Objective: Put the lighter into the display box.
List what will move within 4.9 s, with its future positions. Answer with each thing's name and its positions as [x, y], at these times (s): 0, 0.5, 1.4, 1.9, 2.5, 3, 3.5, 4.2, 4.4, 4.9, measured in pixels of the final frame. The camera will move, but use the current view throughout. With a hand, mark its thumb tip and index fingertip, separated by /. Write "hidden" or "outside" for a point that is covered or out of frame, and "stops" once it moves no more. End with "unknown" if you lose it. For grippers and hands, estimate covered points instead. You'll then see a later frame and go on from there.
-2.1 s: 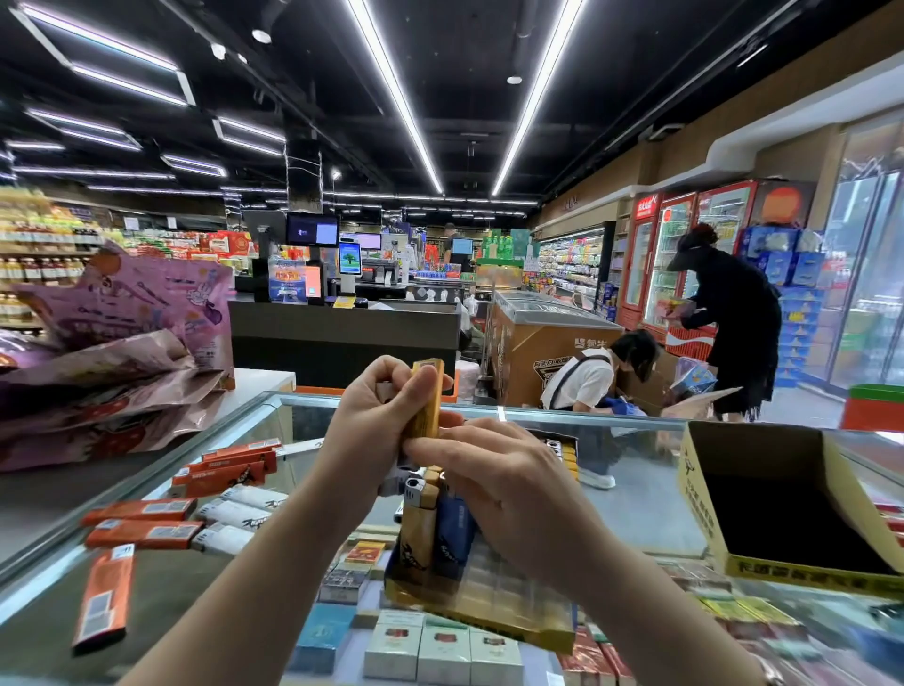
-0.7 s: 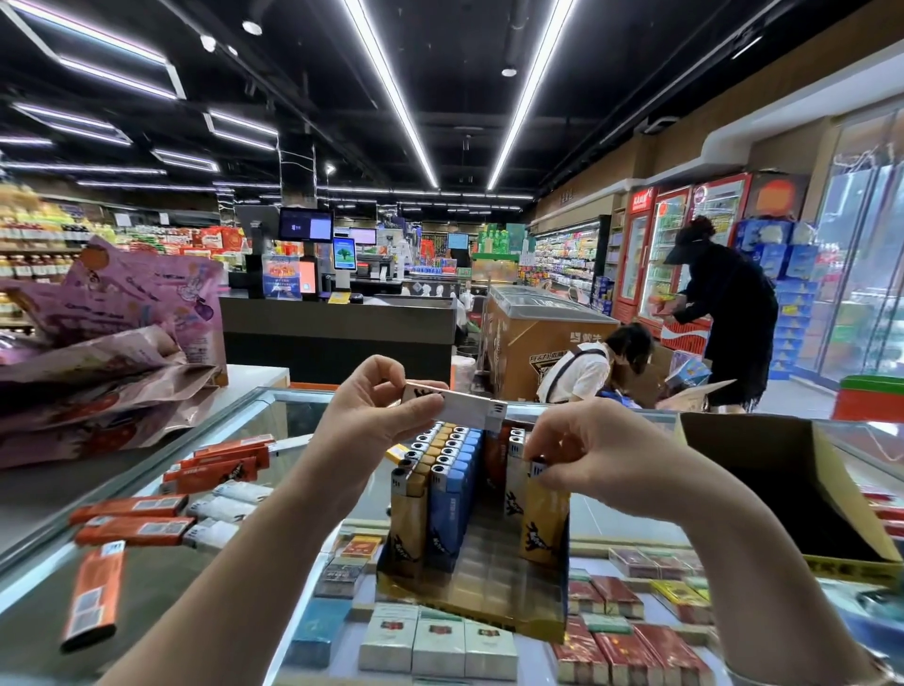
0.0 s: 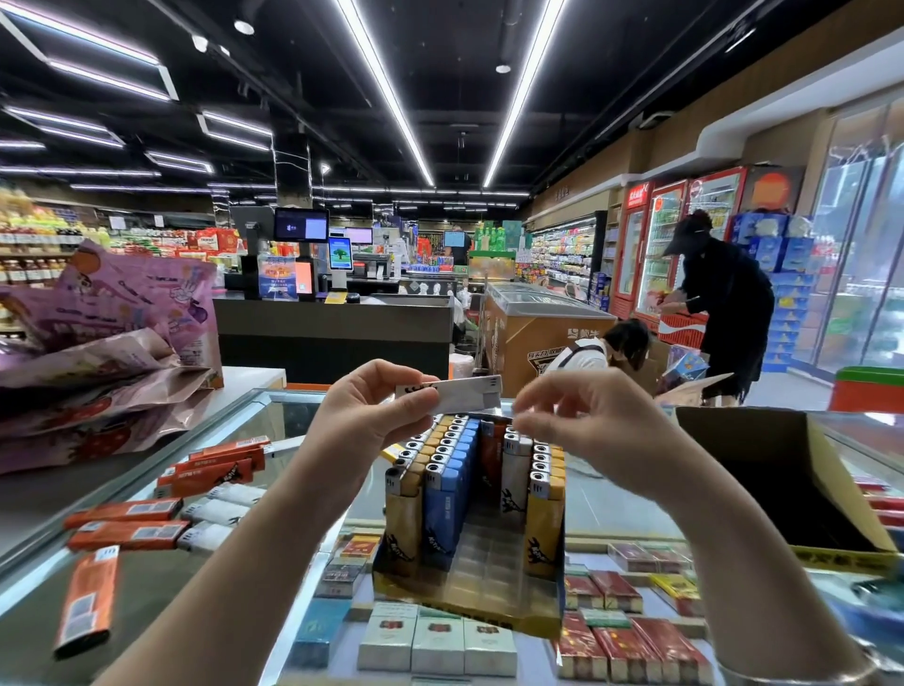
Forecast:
white lighter: [452, 395] [470, 396] [510, 487] [512, 481] [513, 489] stops
white lighter: [239, 494] [239, 494] [239, 494] [239, 494] [264, 513] [314, 457] [392, 368] [457, 362] [475, 357] [490, 451]
white lighter: [219, 511] [219, 511] [219, 511] [219, 511] [245, 533] [282, 468] [343, 358] [391, 348] [385, 352] [381, 378]
white lighter: [206, 536] [206, 536] [206, 536] [206, 536] [244, 560] [274, 517] [312, 494] [414, 430] [406, 436] [399, 428]
left hand: [434, 406]/[424, 388] [457, 414]/[434, 400] [489, 481]/[496, 437] [418, 414]/[440, 395] [187, 554]/[293, 483] [246, 502]/[275, 498] [393, 401]/[392, 348] [454, 357]/[426, 335] [445, 360]/[431, 335] [378, 326]/[403, 341]
right hand: [505, 432]/[509, 425] [488, 409]/[496, 371] [506, 444]/[490, 438] [498, 448]/[496, 448] [496, 448]/[494, 449] [497, 447]/[495, 447] [502, 401]/[499, 411] [471, 409]/[472, 382] [507, 375]/[499, 365] [489, 413]/[479, 393]

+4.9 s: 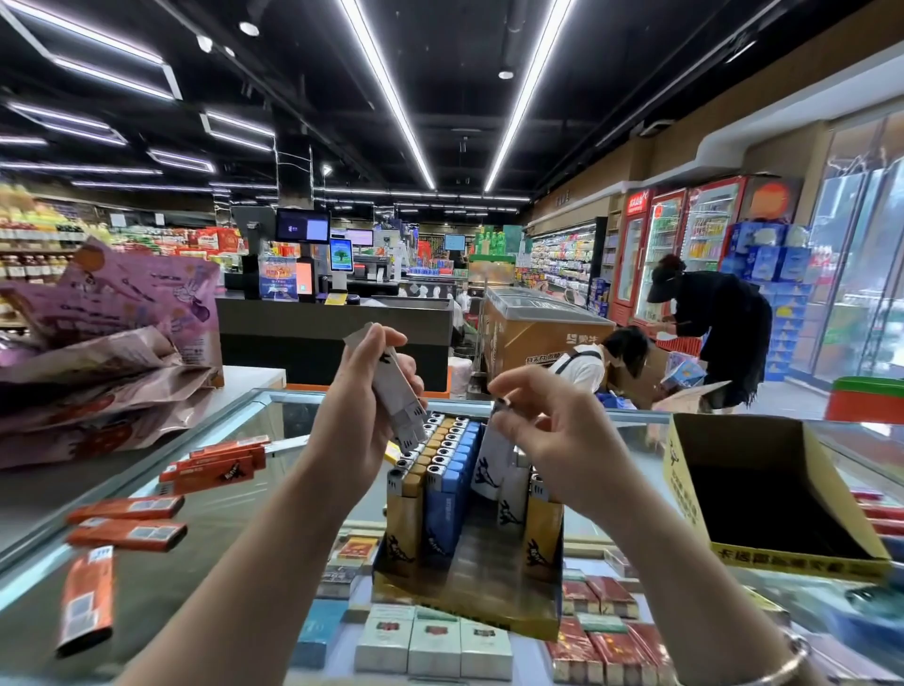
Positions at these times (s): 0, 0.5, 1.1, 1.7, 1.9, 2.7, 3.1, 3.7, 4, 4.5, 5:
white lighter: [493, 453] [502, 486] [506, 491] [512, 499] [512, 499] [512, 499] hidden hidden hidden hidden hidden
white lighter: [388, 379] [393, 379] [404, 376] [425, 370] [441, 374] [505, 445] [507, 492] [509, 515] stops
white lighter: [407, 429] [380, 443] [380, 445] [387, 453] [397, 455] [419, 405] [449, 373] [447, 369] [459, 359] [519, 383] [507, 462]
left hand: [383, 328]/[407, 343] [384, 331]/[407, 355] [410, 345]/[401, 366] [436, 358]/[422, 371] [454, 366]/[441, 372] [397, 350]/[409, 338] [420, 373]/[425, 358] [418, 367]/[426, 368] [439, 383]/[427, 375] [490, 407]/[472, 357] [497, 503]/[510, 443]
right hand: [491, 416]/[481, 396] [486, 441]/[470, 429] [488, 449]/[474, 440] [487, 401]/[486, 387] [475, 427]/[479, 370] [509, 400]/[486, 386] [491, 459]/[472, 444] [487, 476]/[468, 480] [515, 387]/[515, 380] [545, 368]/[555, 349] [498, 418]/[496, 415]

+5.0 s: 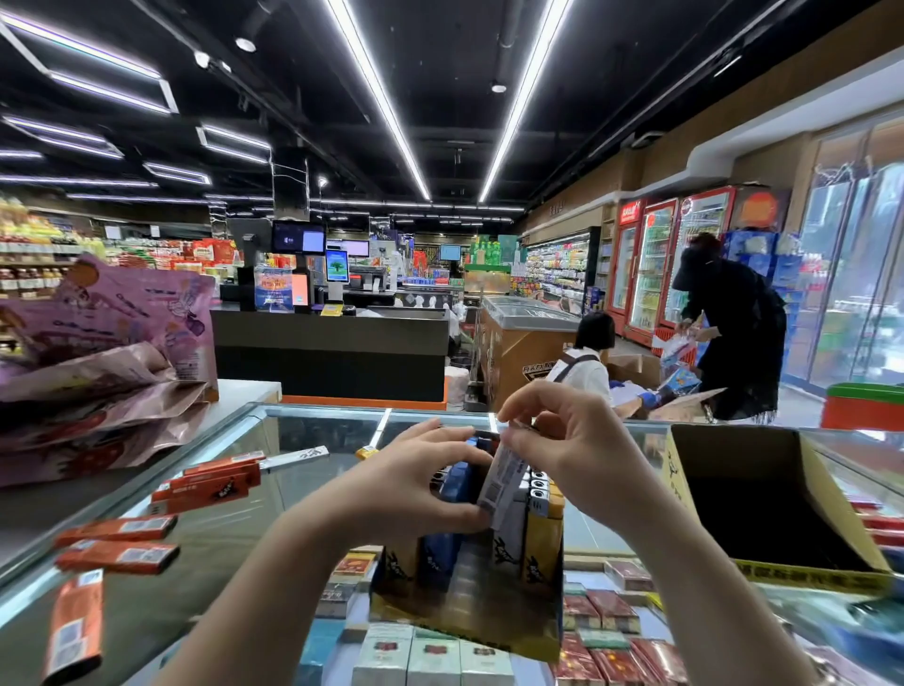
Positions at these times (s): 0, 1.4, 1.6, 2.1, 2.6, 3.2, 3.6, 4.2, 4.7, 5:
yellow lighter display box: [469, 553] [469, 553] [469, 553] [483, 545] [496, 545] stops
yellow lighter: [540, 547] [540, 547] [540, 547] [554, 553] [562, 552] stops
white lighter: [504, 478] [508, 528] [509, 540] [521, 539] [532, 538] stops
yellow lighter: hidden hidden hidden hidden [373, 509] hidden hidden [449, 397] [502, 445] [550, 499]
yellow lighter: [367, 453] [367, 453] [367, 453] [367, 453] [367, 453] [380, 484] [350, 419] [391, 356] [437, 381] [427, 386]
left hand: [494, 519]/[507, 457] [482, 515]/[501, 449] [466, 434]/[477, 413] [420, 489]/[425, 450] [404, 506]/[366, 455] [393, 495]/[374, 503] [388, 442]/[384, 454] [452, 367]/[466, 369] [481, 398]/[502, 402] [464, 400]/[479, 410]
right hand: [495, 433]/[493, 430] [479, 510]/[490, 490] [486, 510]/[492, 491] [503, 502]/[502, 486] [513, 503]/[515, 487] [505, 452]/[511, 452] [521, 413]/[526, 423] [455, 445]/[470, 398] [484, 445]/[471, 390] [530, 462]/[536, 445]

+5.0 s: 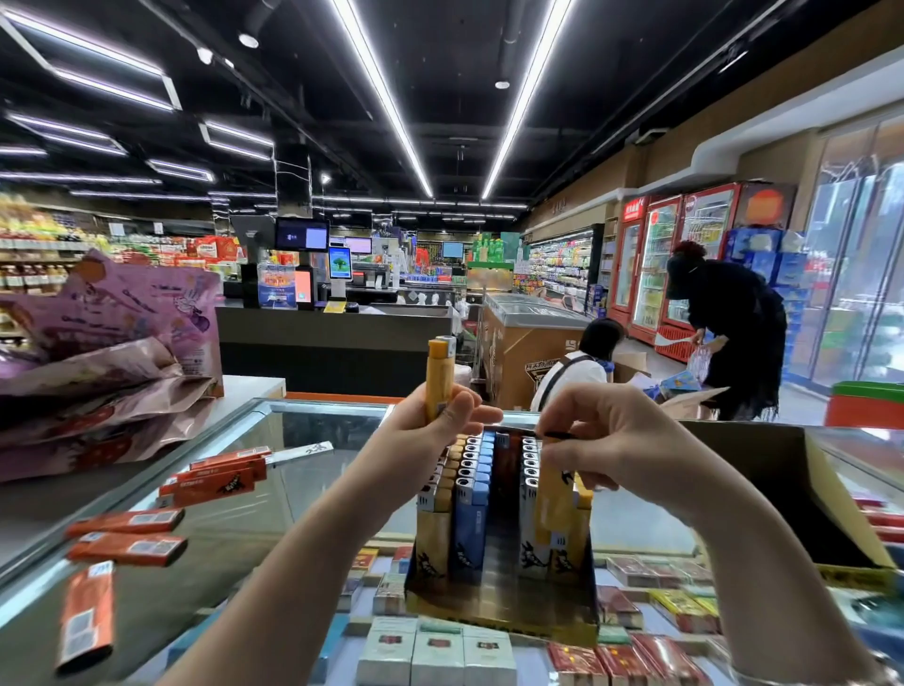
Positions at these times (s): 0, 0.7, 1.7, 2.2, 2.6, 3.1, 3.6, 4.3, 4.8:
yellow lighter display box: [501, 545] [501, 545] [501, 545] [501, 545] [501, 545] [501, 545] [501, 545] [502, 543] [459, 529]
white lighter: [533, 537] [533, 537] [533, 537] [533, 537] [533, 537] [533, 537] [533, 537] [533, 537] [491, 515]
yellow lighter: [555, 495] [501, 425] [572, 535] [572, 545] [574, 545] [574, 547] hidden hidden hidden
yellow lighter: [439, 379] [420, 364] [453, 400] [456, 401] [467, 398] [524, 409] [580, 533] [575, 556] [525, 542]
left hand: [470, 396]/[484, 406] [456, 383]/[468, 389] [469, 410]/[480, 450] [473, 412]/[481, 451] [486, 419]/[479, 452] [528, 454]/[514, 400] [515, 495]/[523, 453] [511, 494]/[520, 464] [461, 464]/[473, 460]
right hand: [535, 458]/[542, 441] [513, 428]/[526, 400] [539, 510]/[553, 477] [529, 520]/[556, 486] [512, 494]/[550, 477] [534, 404]/[544, 384] [557, 503]/[551, 489] [549, 529]/[545, 513] [501, 511]/[498, 493]

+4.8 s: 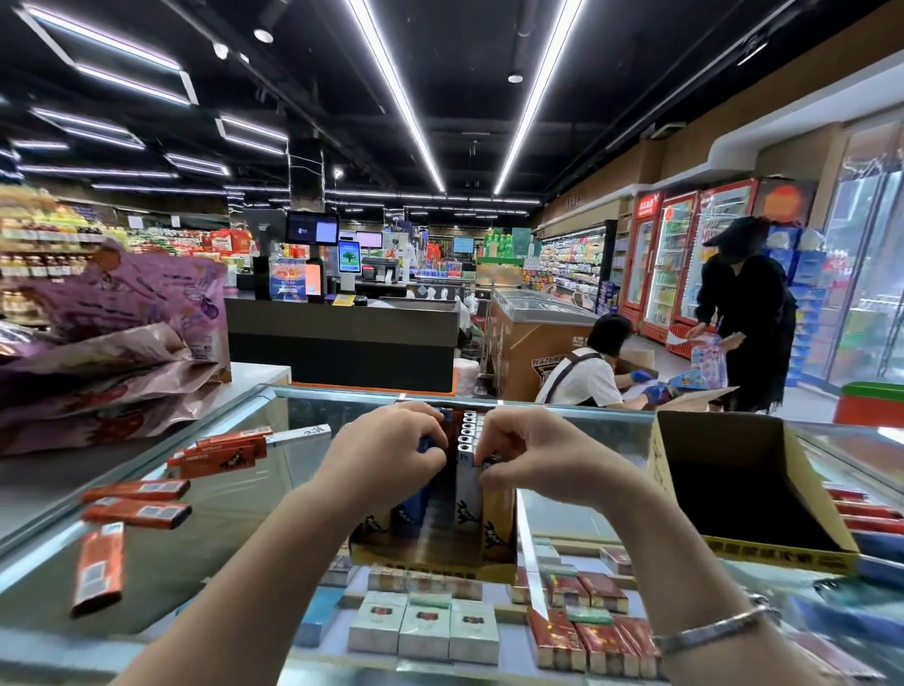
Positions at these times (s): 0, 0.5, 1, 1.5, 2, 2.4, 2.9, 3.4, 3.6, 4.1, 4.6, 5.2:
red lighter: [136, 491] [142, 494] [148, 497] [154, 500] [188, 485] [315, 416] [439, 353] [478, 354] [453, 392] [442, 428] [443, 434] [432, 438]
red lighter: [137, 512] [165, 527] [190, 541] [194, 515] [202, 499] [289, 430] [411, 331] [364, 340] [353, 341] [339, 365] [355, 365] [412, 344]
red lighter: [99, 567] [112, 547] [124, 530] [134, 514] [196, 476] [259, 438] [398, 360] [332, 361] [313, 360] [304, 396] [309, 395] [330, 407]
left hand: [443, 444]/[456, 441] [211, 491]/[262, 464] [192, 544]/[190, 532] [203, 528]/[177, 468] [209, 511]/[185, 506] [323, 443]/[315, 429] [451, 357]/[430, 338] [386, 353]/[385, 354] [383, 350]/[389, 348] [364, 348]/[361, 361] [363, 353]/[358, 367] [349, 331]/[377, 373]
right hand: [477, 486]/[474, 469] [461, 470]/[482, 470] [459, 466]/[479, 468] [458, 464]/[478, 468] [456, 464]/[473, 467] [449, 441]/[473, 456] [431, 420]/[428, 389] [519, 373]/[504, 359] [489, 365]/[477, 357] [455, 407]/[437, 401] [445, 415]/[436, 419] [446, 337]/[456, 324]

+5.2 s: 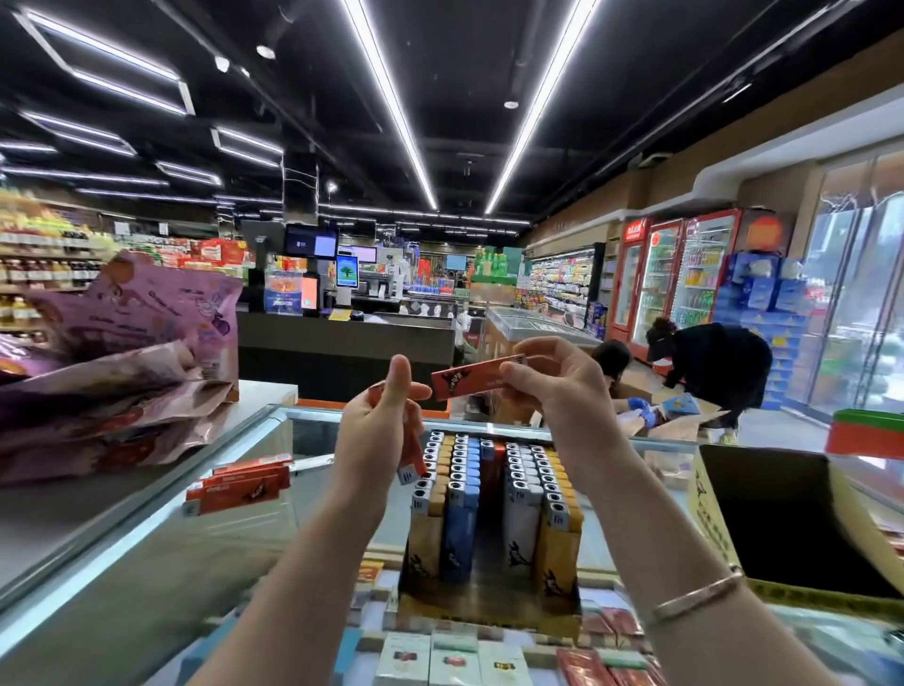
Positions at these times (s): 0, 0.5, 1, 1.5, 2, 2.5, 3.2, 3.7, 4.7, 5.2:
red lighter: [477, 378] [496, 456] [494, 479] [492, 477] [492, 477] hidden hidden hidden hidden hidden
red lighter: [408, 450] [403, 410] [425, 404] [451, 390] [469, 413] [501, 434] [495, 483] [492, 482] [493, 496] [493, 496]
bunch of red lighters: [239, 485] [239, 485] [239, 485] [239, 485] [239, 485] [239, 485] [239, 485] [239, 485] [224, 488] [194, 510]
left hand: [403, 360]/[426, 404] [384, 369]/[397, 394] [406, 386]/[407, 396] [437, 402]/[431, 398] [459, 450]/[485, 427] [492, 487]/[469, 405] [494, 488]/[500, 466] [489, 492]/[498, 450] [319, 460]/[329, 415] [276, 469]/[272, 462]
right hand: [500, 368]/[510, 355] [482, 431]/[473, 415] [485, 453]/[479, 455] [498, 391]/[492, 401] [494, 401]/[498, 390] [519, 394]/[507, 379] [494, 452]/[478, 447] [495, 458]/[473, 457] [511, 451]/[489, 466] [508, 449]/[488, 462]

